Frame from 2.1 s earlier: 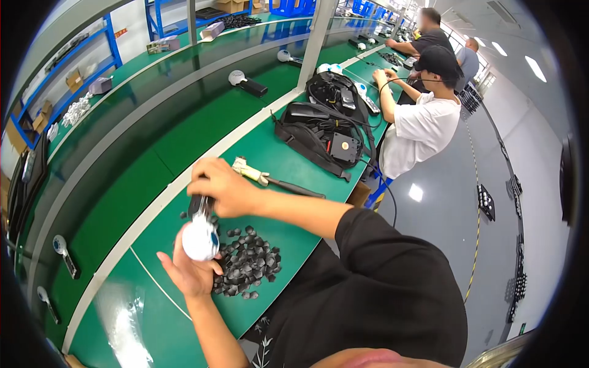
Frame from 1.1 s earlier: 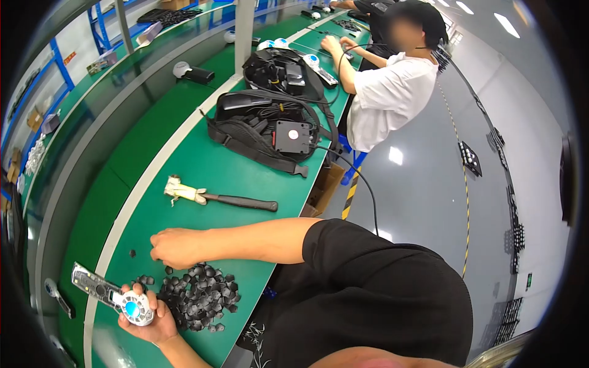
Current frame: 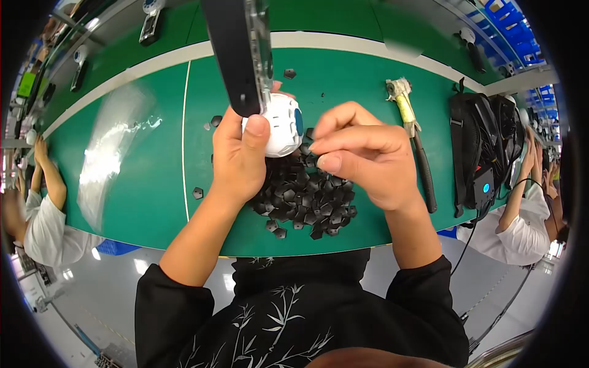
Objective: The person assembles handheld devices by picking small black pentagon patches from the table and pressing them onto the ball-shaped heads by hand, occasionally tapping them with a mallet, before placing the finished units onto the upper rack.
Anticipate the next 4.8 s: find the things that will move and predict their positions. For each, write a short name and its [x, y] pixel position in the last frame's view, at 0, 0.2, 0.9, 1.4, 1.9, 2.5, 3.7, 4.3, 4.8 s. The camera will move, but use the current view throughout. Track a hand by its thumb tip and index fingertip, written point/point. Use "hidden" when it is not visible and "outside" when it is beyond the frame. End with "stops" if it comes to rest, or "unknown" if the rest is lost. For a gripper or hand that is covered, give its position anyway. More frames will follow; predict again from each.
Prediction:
handheld device with white ball head: [262, 92] [281, 102] [293, 112] [261, 103] [260, 96] [271, 103] [295, 118] [278, 109] [274, 105]
black pentagon patch: [311, 147] [316, 138] hidden hidden [268, 106] [277, 111] [307, 130] [280, 113] [274, 109]
black pentagon patch: hidden hidden hidden [342, 141] [325, 135] [339, 117] [307, 160] hidden hidden
left hand: [257, 113]/[272, 86] [280, 141]/[276, 90] [305, 148]/[305, 112] [259, 117]/[278, 98] [252, 106]/[280, 92] [264, 111]/[285, 98] [315, 155]/[283, 81] [285, 142]/[271, 77] [278, 126]/[260, 69]
right hand: [322, 159]/[315, 131] [318, 156]/[317, 141] [312, 147]/[314, 137] [348, 144]/[348, 137] [333, 144]/[327, 135] [345, 120]/[330, 103] [313, 162]/[314, 146] [335, 132]/[333, 122] [325, 141]/[318, 133]

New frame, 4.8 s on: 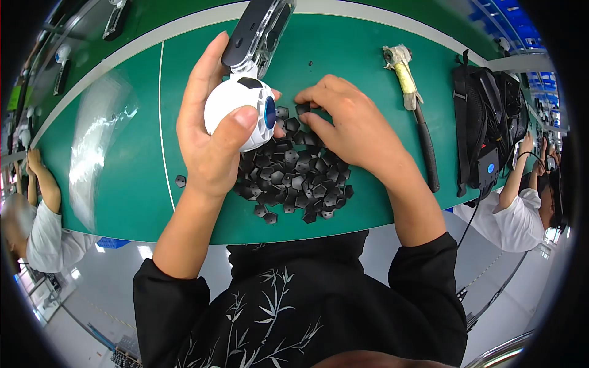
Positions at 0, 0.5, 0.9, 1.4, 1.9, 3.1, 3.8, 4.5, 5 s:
handheld device with white ball head: [248, 79] [254, 79] [264, 82] [277, 85] [277, 94] hidden [277, 147] [268, 162] [265, 159]
black pentagon patch: hidden [237, 91] [263, 90] [282, 90] [286, 99] hidden hidden hidden hidden
black pentagon patch: [303, 109] [309, 98] [311, 115] [298, 132] [288, 140] hidden [291, 80] [289, 105] [284, 96]
left hand: [252, 104]/[230, 39] [236, 97]/[249, 56] [263, 117]/[262, 60] [284, 134]/[281, 67] [308, 158]/[290, 67] unknown
right hand: [316, 115]/[306, 106] [313, 114]/[305, 101] [310, 129]/[304, 103] [299, 147]/[294, 87] [299, 149]/[295, 73] unknown

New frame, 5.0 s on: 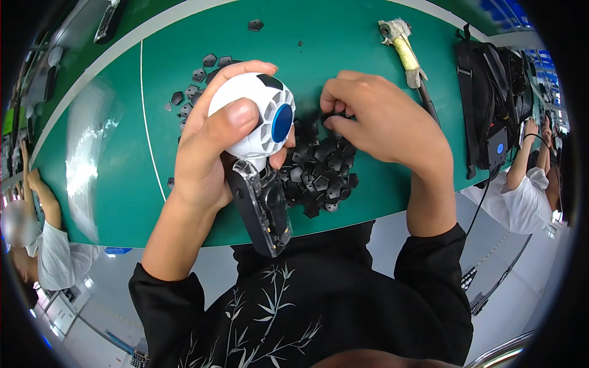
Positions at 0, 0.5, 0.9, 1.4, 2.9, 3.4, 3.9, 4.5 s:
handheld device with white ball head: [255, 156] [209, 160] [228, 164] [218, 170] [323, 172] [250, 120] [246, 115] [268, 132]
black pentagon patch: hidden hidden hidden hidden [285, 96] [200, 70] hidden hidden
black pentagon patch: [329, 117] [333, 60] hidden hidden hidden hidden hidden hidden
left hand: [248, 106]/[275, 67] [186, 68]/[272, 69] [193, 81]/[259, 74] [182, 88]/[215, 64] [279, 155]/[276, 66] [195, 87]/[256, 60] [185, 75]/[250, 46] [206, 52]/[245, 50]
right hand: [342, 115]/[335, 103] [336, 72]/[318, 53] [332, 74]/[318, 54] [311, 96]/[312, 82] [291, 147]/[300, 76] [292, 113]/[298, 76] [292, 124]/[297, 121] [314, 98]/[315, 106]

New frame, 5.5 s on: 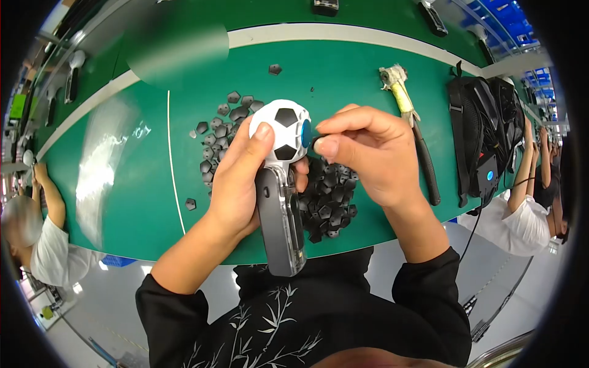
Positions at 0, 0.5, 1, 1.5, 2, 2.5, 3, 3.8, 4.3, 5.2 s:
handheld device with white ball head: [281, 170] [252, 176] outside outside stops
handheld device with white ball head: [325, 6] [325, 6] [325, 6] [325, 6] [431, 7] hidden [157, 143] [98, 176] [123, 148] [152, 85]
black pentagon patch: [285, 153] [237, 147] hidden hidden hidden hidden hidden hidden hidden hidden
black pentagon patch: [317, 144] [339, 106] hidden hidden hidden hidden hidden hidden hidden hidden
left hand: [255, 122]/[290, 122] [215, 108]/[291, 117] outside outside outside unknown
right hand: [319, 150]/[315, 134] [341, 106]/[339, 87] [333, 86]/[334, 73] [332, 93]/[331, 80] [325, 99]/[329, 92] [334, 99]/[332, 86] [382, 70]/[383, 60] [396, 52]/[393, 45] [393, 58]/[390, 50] [349, 54]/[346, 43]

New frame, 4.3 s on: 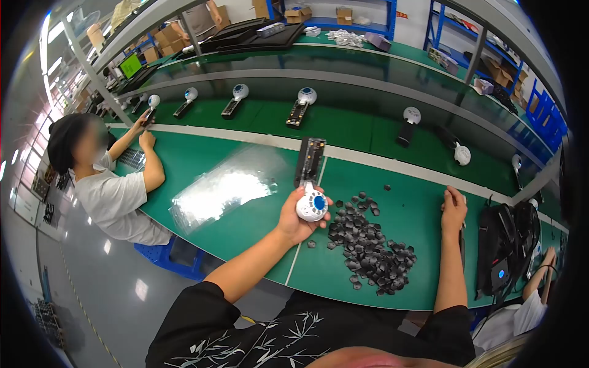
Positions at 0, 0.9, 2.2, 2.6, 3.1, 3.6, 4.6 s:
handheld device with white ball head: [311, 186] [331, 167] [358, 169] [378, 179] [380, 202] [390, 208] [383, 197]
black pentagon patch: hidden hidden [375, 209] [391, 205] [399, 211] [398, 201] [394, 181]
left hand: [299, 187]/[319, 190] [340, 169]/[354, 168] [373, 169]/[380, 166] [382, 180]/[388, 180] [392, 192]/[391, 194] [405, 207]/[401, 193] [393, 184]/[390, 175]
right hand: [448, 193]/[447, 188] [427, 188]/[427, 181] [383, 211]/[385, 205] [394, 209]/[396, 204] [401, 215]/[400, 204] [403, 218]/[403, 204] [408, 228]/[403, 226]

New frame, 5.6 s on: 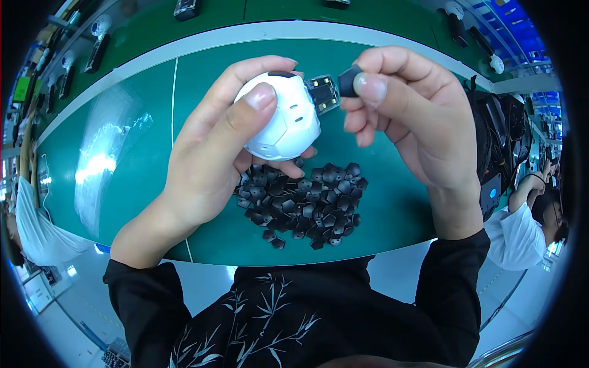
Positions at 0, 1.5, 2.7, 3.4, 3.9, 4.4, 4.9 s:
handheld device with white ball head: [293, 109] [286, 102] [300, 130] [309, 110] [342, 80] [314, 80] [299, 103]
black pentagon patch: [281, 74] [268, 77] hidden hidden hidden hidden hidden
black pentagon patch: [350, 82] [265, 103] [311, 124] hidden hidden hidden hidden
black pentagon patch: hidden [322, 171] [304, 164] [348, 94] [376, 73] [329, 51] [323, 15]
black pentagon patch: hidden hidden hidden hidden hidden [292, 222] [366, 108]
left hand: [263, 85]/[292, 69] [283, 119]/[289, 67] [325, 218]/[319, 75] [327, 155]/[308, 43] [379, 100]/[363, 42] [309, 80]/[322, 10] [283, 6]/[308, 8]
right hand: [354, 93]/[348, 80] [339, 161]/[332, 155] [302, 181]/[291, 108] [370, 121]/[349, 115] [332, 183]/[335, 178] [316, 221]/[310, 221] [366, 136]/[368, 103]

